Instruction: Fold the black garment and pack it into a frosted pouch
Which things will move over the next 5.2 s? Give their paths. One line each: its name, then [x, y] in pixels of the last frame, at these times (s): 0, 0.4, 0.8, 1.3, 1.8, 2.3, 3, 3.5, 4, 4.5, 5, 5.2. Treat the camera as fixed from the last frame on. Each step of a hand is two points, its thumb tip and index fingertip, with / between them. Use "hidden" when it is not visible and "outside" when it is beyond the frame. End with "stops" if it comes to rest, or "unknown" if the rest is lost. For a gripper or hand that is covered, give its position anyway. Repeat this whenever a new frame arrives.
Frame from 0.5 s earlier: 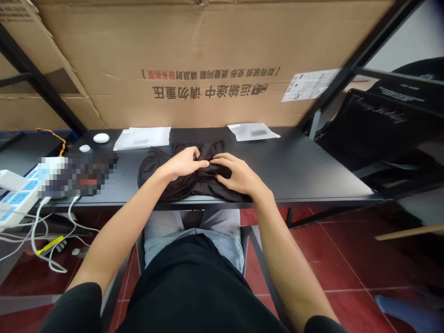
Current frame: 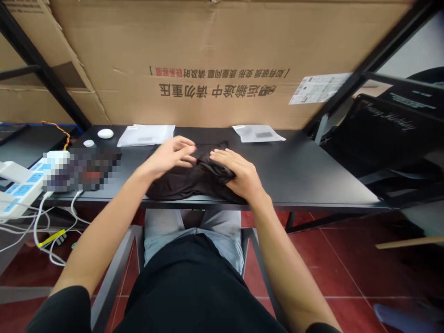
black garment: [215, 166] [219, 169] [244, 152] [209, 175] [205, 178] [213, 173] [211, 168] [204, 168] hidden hidden hidden hidden
frosted pouch: [147, 135] [170, 141] [193, 147] [182, 156] [204, 154] [218, 148] [211, 155] [207, 156] [206, 163] [211, 164] [195, 158] [199, 158]
right hand: [223, 171]/[206, 157] [230, 173]/[212, 156] [248, 157]/[241, 138] [214, 177]/[203, 162] [218, 183]/[195, 171] [223, 171]/[207, 154] [226, 169]/[208, 156] [207, 169]/[203, 172] [205, 179]/[206, 176] [190, 176]/[187, 178] [223, 170]/[222, 176] [234, 168]/[232, 171]

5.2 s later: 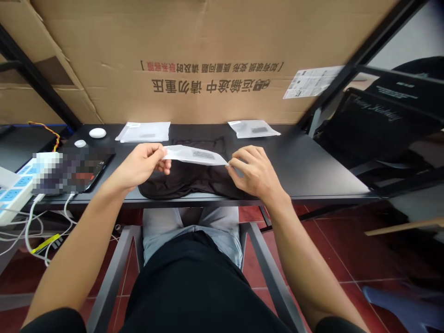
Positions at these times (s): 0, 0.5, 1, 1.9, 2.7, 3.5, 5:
black garment: [191, 177] [191, 177] [191, 177] [192, 166] [195, 172] [197, 173] [189, 160]
frosted pouch: [195, 155] [219, 121] [252, 125] [256, 123] stops
left hand: [169, 149]/[164, 161] [191, 156]/[191, 159] [180, 173]/[184, 161] [174, 138]/[176, 137] [173, 167]/[177, 165] [152, 192]/[155, 193] [157, 173]/[164, 158]
right hand: [231, 164]/[229, 168] [238, 132]/[232, 117] [255, 136]/[249, 121] [222, 136]/[220, 137] [228, 166]/[223, 167] [242, 185]/[232, 185] [212, 170]/[206, 155]

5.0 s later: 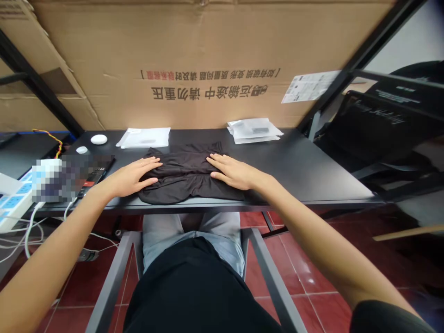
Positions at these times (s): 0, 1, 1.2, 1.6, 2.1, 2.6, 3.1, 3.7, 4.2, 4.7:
black garment: [187, 166] [193, 164] [206, 166] [191, 168] [198, 165] [206, 167] [207, 161] [204, 169] [218, 160] [246, 147]
frosted pouch: [144, 138] [144, 138] [144, 138] [144, 138] [144, 138] [144, 138] [144, 138] [144, 138] [152, 136] [198, 165]
left hand: [157, 179]/[163, 164] [184, 153]/[192, 153] [196, 166]/[206, 158] [184, 167]/[172, 177] [195, 154]/[190, 157] [205, 159]/[195, 159] [208, 154]/[204, 155] [193, 156]/[196, 161] [143, 141]/[145, 140] [196, 175]/[195, 173]
right hand: [211, 175]/[205, 160] [210, 160]/[200, 147] [216, 167]/[210, 144] [204, 181]/[196, 172] [200, 180]/[191, 174] [224, 177]/[208, 160] [221, 171]/[208, 156] [226, 179]/[199, 162] [224, 168]/[215, 151] [241, 151]/[251, 131]

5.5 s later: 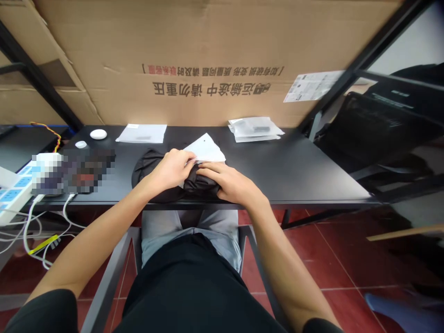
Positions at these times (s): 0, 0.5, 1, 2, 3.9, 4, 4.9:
black garment: [203, 179] [211, 167] [207, 166] hidden hidden hidden hidden
black garment: [170, 191] [170, 191] [170, 191] [170, 191] [170, 191] [170, 191] [190, 167]
frosted pouch: [203, 152] [209, 151] [205, 152] [201, 161] [251, 120] [252, 120] [258, 121]
left hand: [194, 160]/[195, 168] [199, 164]/[199, 168] [196, 159]/[205, 159] [184, 173]/[176, 179] [177, 172]/[179, 161] [177, 173]/[180, 161] [174, 140]/[176, 138]
right hand: [219, 184]/[194, 173] [224, 168]/[213, 148] [220, 167]/[206, 152] [196, 174]/[199, 170] [265, 125]/[253, 113] unknown

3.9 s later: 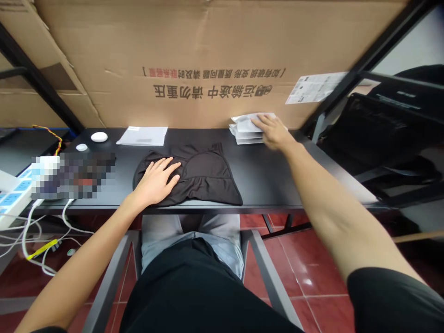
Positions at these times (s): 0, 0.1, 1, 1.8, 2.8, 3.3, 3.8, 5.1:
left hand: [177, 175]/[180, 163] [177, 175]/[180, 164] [174, 142]/[176, 140] [165, 210]/[175, 172] [153, 162]/[143, 158] [147, 172]/[136, 177] [167, 153]/[160, 149] [186, 170]/[185, 165]

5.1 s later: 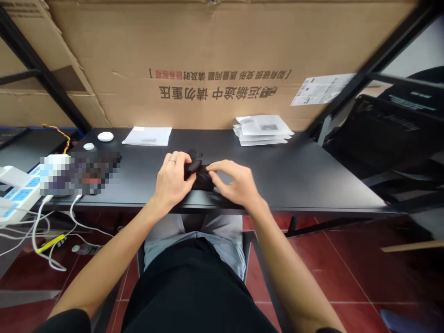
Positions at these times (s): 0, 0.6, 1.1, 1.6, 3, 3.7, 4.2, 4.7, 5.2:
black garment: [199, 173] [199, 175] [199, 175] [212, 173] [203, 183] [203, 175] hidden hidden hidden
frosted pouch: [148, 136] [148, 136] [148, 136] [151, 136] [201, 162] [209, 162] [204, 165] [207, 169] [205, 169]
left hand: [190, 171]/[189, 165] [196, 174]/[182, 176] [202, 168]/[195, 166] [142, 144]/[143, 134] [184, 174]/[192, 166] [197, 171]/[204, 167] [184, 171]/[178, 183] [192, 181]/[182, 190] [193, 176]/[177, 186]
right hand: [209, 174]/[201, 172] [217, 183]/[204, 177] [207, 190]/[192, 168] [232, 180]/[204, 161] [221, 184]/[196, 172] [212, 176]/[200, 166] [208, 178]/[202, 176] [191, 189]/[194, 187] [194, 184]/[190, 184]

